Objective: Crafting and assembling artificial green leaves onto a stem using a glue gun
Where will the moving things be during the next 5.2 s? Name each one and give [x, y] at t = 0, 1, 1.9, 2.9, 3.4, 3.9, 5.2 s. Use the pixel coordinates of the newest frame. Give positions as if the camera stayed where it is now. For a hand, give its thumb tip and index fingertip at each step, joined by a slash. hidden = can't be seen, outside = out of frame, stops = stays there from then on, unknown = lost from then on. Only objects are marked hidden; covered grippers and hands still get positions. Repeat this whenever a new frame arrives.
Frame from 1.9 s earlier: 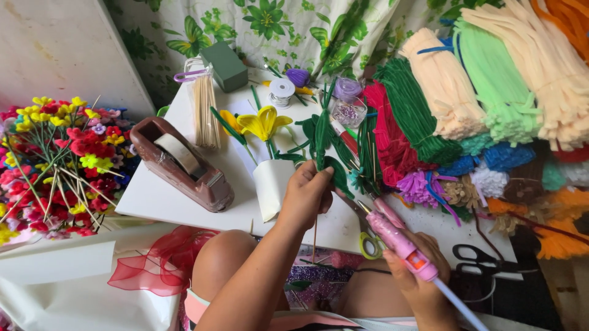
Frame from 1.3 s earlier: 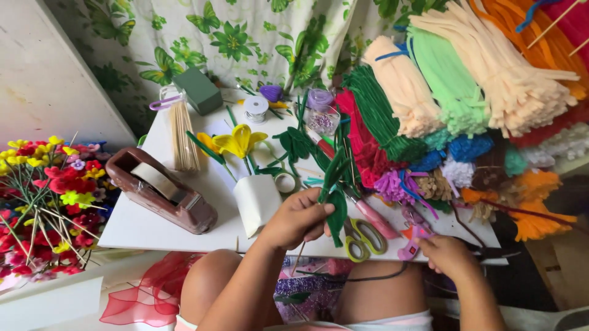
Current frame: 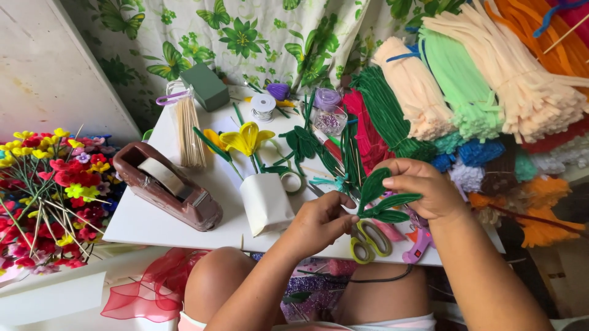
green leaf sprig on wooden skewer: [366, 204] [354, 189] [361, 182] [350, 185] [350, 183] [337, 172] [334, 170]
left hand: [353, 220]/[353, 209] [347, 203]/[351, 202] [343, 207]/[346, 199] [347, 203]/[340, 210] [341, 201]/[341, 204] [331, 191]/[325, 199] [333, 191]/[332, 202]
right hand: [387, 182]/[389, 182] [362, 195]/[352, 191] [351, 183]/[350, 176] [351, 177]/[362, 177] [344, 170]/[354, 168] [379, 200]/[372, 202] [332, 206]/[330, 218]

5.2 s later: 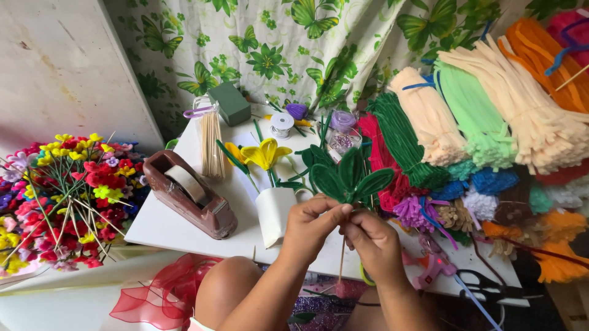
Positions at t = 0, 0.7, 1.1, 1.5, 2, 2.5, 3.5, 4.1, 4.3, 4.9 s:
green leaf sprig on wooden skewer: [350, 188] [348, 192] [347, 186] [378, 177] [382, 182] [359, 186] [273, 161] [322, 174] [328, 180] [346, 194]
green pipe-cleaner leaf: hidden hidden hidden hidden hidden hidden [319, 165] [327, 204] [335, 211] [344, 223]
left hand: [348, 208]/[347, 219] [345, 211]/[342, 222] [346, 210]/[341, 213] [236, 188]/[248, 199] [221, 174]/[232, 182] [347, 208]/[347, 215] [281, 180]/[280, 185] [325, 191]/[321, 199] [332, 198]/[330, 204] [339, 213]/[338, 216]
right hand: [346, 222]/[344, 234] [344, 223]/[340, 231] [344, 218]/[345, 235] [369, 208]/[363, 218] [373, 214]/[368, 222] [349, 220]/[347, 231] [327, 161]/[330, 161] [336, 216]/[335, 210] [345, 224]/[339, 213] [354, 225]/[348, 229]

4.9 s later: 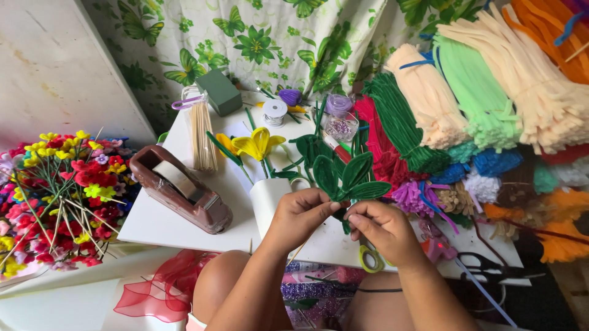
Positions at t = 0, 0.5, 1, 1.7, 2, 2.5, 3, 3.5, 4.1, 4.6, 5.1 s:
pink glue gun: [436, 245] [436, 245] [436, 245] [435, 247] [441, 256] [417, 264] [398, 260] [413, 267] [439, 245] [442, 248] [449, 254]
green leaf sprig on wooden skewer: [343, 185] [339, 178] [340, 178] [339, 183] [341, 180] [332, 172] [335, 176] [331, 174] [343, 181] [351, 195] [346, 173]
green pipe-cleaner leaf: [342, 215] [344, 213] [345, 213] [345, 217] [347, 212] [340, 208] [340, 208] [337, 208] [348, 213] [356, 223] [384, 190]
left hand: [337, 205]/[336, 208] [335, 201]/[330, 209] [337, 201]/[327, 209] [342, 203]/[339, 207] [336, 201]/[326, 210] [329, 195]/[319, 203] [331, 197]/[322, 206] [326, 197]/[319, 205] [338, 203]/[329, 210] [345, 215]/[339, 218] [336, 196]/[341, 189]
right hand: [353, 216]/[347, 220] [351, 230]/[343, 231] [356, 227]/[341, 228] [424, 256]/[428, 280] [433, 270]/[430, 272] [403, 278]/[394, 255] [387, 273]/[391, 248] [404, 274]/[396, 254] [441, 243]/[437, 274] [358, 215]/[360, 210] [377, 200]/[373, 192]

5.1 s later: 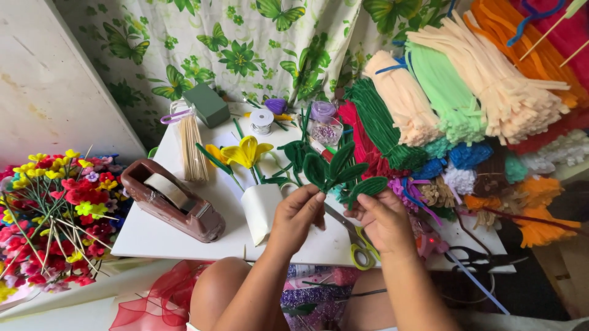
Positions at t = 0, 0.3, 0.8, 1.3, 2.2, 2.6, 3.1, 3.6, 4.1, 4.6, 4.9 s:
green leaf sprig on wooden skewer: [331, 175] [335, 171] [336, 168] [341, 172] [341, 175] [339, 176] [339, 176] [345, 179] [350, 183] [333, 174] [337, 176]
green pipe-cleaner leaf: [368, 188] [363, 184] [361, 181] [359, 182] [358, 190] [358, 190] [362, 193] [363, 195] [367, 198] [350, 188] [355, 187]
left hand: [323, 196]/[328, 190] [321, 200]/[325, 188] [322, 200]/[321, 202] [326, 200]/[325, 205] [325, 199]/[326, 197] [324, 199]/[323, 198] [324, 202]/[323, 202] [333, 203]/[333, 207] [333, 205]/[338, 210] [320, 198]/[321, 205] [326, 198]/[326, 205]
right hand: [362, 198]/[357, 191] [357, 194]/[357, 189] [353, 188]/[351, 182] [348, 188]/[348, 180] [335, 196]/[342, 184] [354, 193]/[353, 189] [345, 198]/[344, 198] [336, 203]/[337, 214] [350, 208]/[350, 196] [582, 238]/[554, 232] [381, 212]/[371, 205]

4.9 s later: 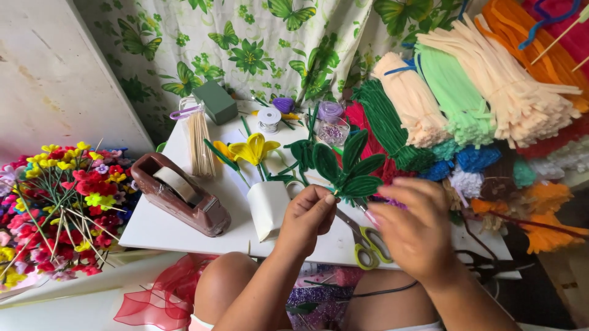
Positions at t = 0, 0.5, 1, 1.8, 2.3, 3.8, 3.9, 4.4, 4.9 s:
green leaf sprig on wooden skewer: [343, 175] [338, 171] [342, 174] [348, 183] [348, 178] [350, 180] [353, 176] [346, 173] [286, 155]
green pipe-cleaner leaf: [361, 187] [356, 185] [359, 189] [368, 186] [364, 192] [369, 194] [373, 189] [365, 185] [306, 166]
left hand: [332, 197]/[332, 204] [327, 194]/[332, 199] [329, 197]/[334, 201] [332, 203]/[334, 208] [330, 199]/[333, 207] [339, 205]/[346, 213] [341, 207]/[350, 212] [331, 200]/[338, 199] [287, 183]/[296, 179]
right hand: [387, 211]/[377, 204] [400, 210]/[401, 209] [374, 191]/[393, 165] [377, 171]/[376, 181] [398, 180]/[399, 184] [348, 200]/[340, 204] [350, 198]/[340, 198] [354, 205]/[348, 198] [333, 160]/[341, 167]

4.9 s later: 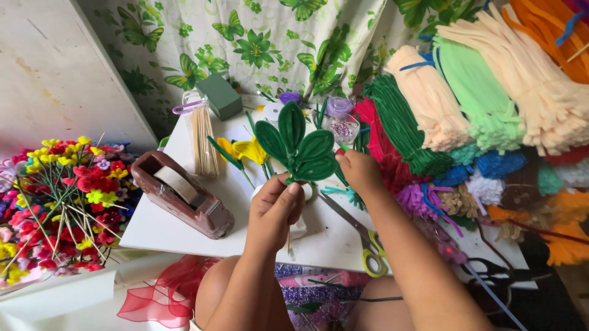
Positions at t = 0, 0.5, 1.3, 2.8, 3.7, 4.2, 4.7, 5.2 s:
pink glue gun: [445, 246] [445, 246] [445, 246] [445, 246] [440, 252] [452, 269] [415, 268] [402, 261]
green leaf sprig on wooden skewer: [294, 156] [286, 151] [309, 155] [310, 157] [304, 157] [309, 157] [308, 155] [308, 151]
green pipe-cleaner leaf: [315, 168] [321, 165] [329, 159] [333, 161] [323, 160] [328, 163] stops
green pipe-cleaner leaf: hidden [321, 154] [355, 191] [334, 214] [323, 209] [325, 212] [327, 206] [330, 206]
left hand: [293, 186]/[304, 182] [289, 180]/[297, 177] [323, 194]/[328, 193] [329, 201]/[325, 201] [316, 194]/[311, 201] [318, 196]/[311, 204] [318, 190]/[313, 198] [320, 190]/[313, 196]
right hand: [341, 158]/[349, 166] [325, 157]/[335, 151] [363, 191]/[356, 184] [361, 234]/[351, 220] [441, 258]/[445, 260] [444, 282]/[444, 273] [404, 278]/[396, 257] [390, 268]/[385, 245]

